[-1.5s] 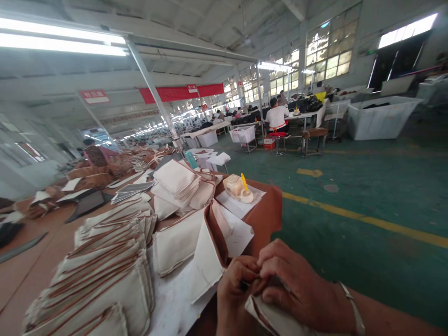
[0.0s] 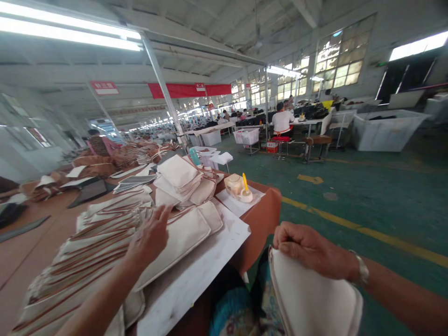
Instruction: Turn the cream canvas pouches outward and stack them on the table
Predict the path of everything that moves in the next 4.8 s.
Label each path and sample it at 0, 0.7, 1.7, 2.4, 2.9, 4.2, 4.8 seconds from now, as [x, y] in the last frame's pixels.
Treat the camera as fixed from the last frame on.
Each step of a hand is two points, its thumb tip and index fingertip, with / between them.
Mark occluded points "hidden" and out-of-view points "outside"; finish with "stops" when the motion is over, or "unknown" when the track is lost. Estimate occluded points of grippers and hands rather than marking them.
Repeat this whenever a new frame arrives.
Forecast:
cream canvas pouch with brown trim: [311, 297] [292, 312] [289, 295] [282, 297] [293, 303] [297, 322] [308, 318]
right hand: [285, 246]/[286, 251] [290, 289]/[288, 276] [288, 278]/[287, 281] [289, 278]/[289, 286] [277, 261]/[286, 277] [312, 311]/[296, 308] [293, 290]/[308, 296]

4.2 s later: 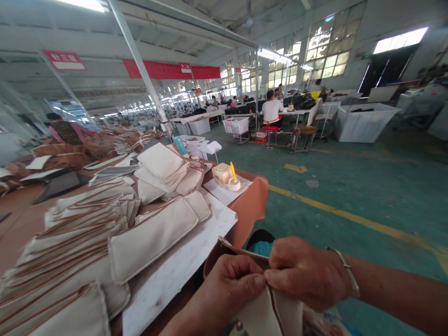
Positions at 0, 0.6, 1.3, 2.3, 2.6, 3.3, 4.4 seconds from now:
cream canvas pouch with brown trim: [270, 308] [277, 303] [273, 305] [281, 308] [267, 306] [240, 284] [250, 304]
left hand: [268, 279]/[263, 293] [270, 279]/[266, 293] [255, 283]/[260, 294] [252, 308]/[245, 303] [251, 282]/[240, 291] [230, 298]/[233, 281] [245, 292]/[244, 291]
right hand: [286, 292]/[272, 289] [270, 274]/[283, 277] [272, 281]/[278, 288] [286, 280]/[292, 285] [274, 254]/[265, 248] [261, 245]/[258, 244] [249, 267]/[253, 280]

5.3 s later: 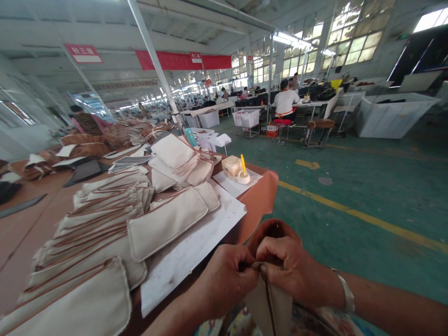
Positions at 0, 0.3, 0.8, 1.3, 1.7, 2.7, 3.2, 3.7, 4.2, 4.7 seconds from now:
cream canvas pouch with brown trim: [270, 299] [271, 299] [276, 302] [279, 301] [280, 300] [274, 301] [260, 279] [197, 208] [166, 136] [178, 149]
left hand: [250, 275]/[251, 281] [255, 277]/[257, 284] [267, 282]/[266, 290] [266, 286]/[264, 293] [265, 285]/[266, 285] [243, 289]/[249, 296] [251, 275]/[246, 290] [201, 192]/[206, 187] [159, 200]/[156, 195] [170, 201]/[172, 202]
right hand: [263, 269]/[262, 272] [268, 271]/[264, 277] [282, 278]/[277, 272] [280, 282]/[284, 286] [269, 275]/[278, 281] [262, 277]/[261, 281] [262, 264]/[269, 273] unknown

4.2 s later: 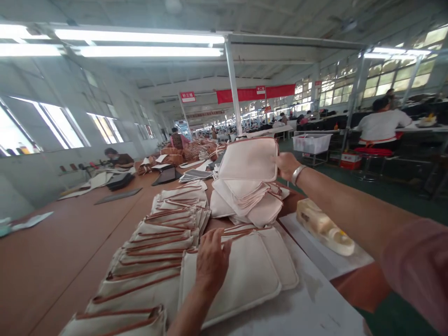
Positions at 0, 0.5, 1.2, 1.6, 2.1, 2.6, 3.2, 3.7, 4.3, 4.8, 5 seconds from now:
cream canvas pouch with brown trim: [249, 161] [255, 175] stops
cream canvas pouch with brown trim: [231, 278] [234, 274] outside hidden outside hidden hidden hidden hidden hidden hidden
left hand: [228, 242]/[225, 232] [238, 245]/[240, 248] outside unknown
right hand: [265, 156]/[264, 158] [292, 250]/[287, 248] unknown

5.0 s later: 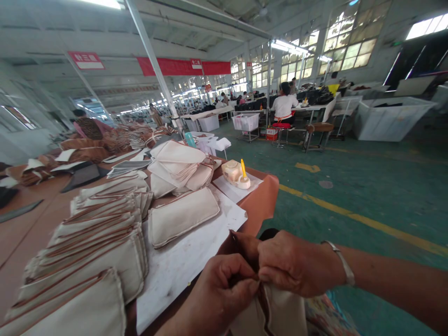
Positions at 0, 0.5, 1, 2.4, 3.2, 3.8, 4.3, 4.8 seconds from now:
cream canvas pouch with brown trim: [272, 308] [273, 314] [260, 312] [248, 316] [251, 325] [259, 324] [248, 312] [252, 326]
left hand: [260, 288]/[252, 298] [265, 296]/[247, 296] [255, 283]/[228, 288] [252, 315]/[244, 307] [249, 324]/[243, 316] outside/[243, 330] [249, 312]/[250, 298] [246, 328]/[244, 322]
right hand: [263, 277]/[272, 279] [262, 287]/[269, 286] [263, 261]/[257, 255] [251, 296]/[252, 296] [257, 300]/[250, 304] [264, 301]/[263, 301] [259, 278]/[253, 286] [259, 311]/[261, 320]

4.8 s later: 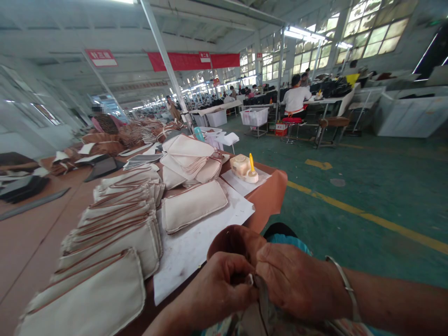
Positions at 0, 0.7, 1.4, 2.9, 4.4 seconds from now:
cream canvas pouch with brown trim: [259, 299] [262, 304] [267, 299] [272, 304] [183, 154]
left hand: [254, 300]/[252, 295] [259, 291]/[250, 301] [251, 276]/[255, 283] [260, 273]/[253, 292] [193, 193]/[190, 191]
right hand: [266, 287]/[268, 295] [265, 295]/[263, 276] [262, 269]/[263, 272] [266, 280]/[275, 283] unknown

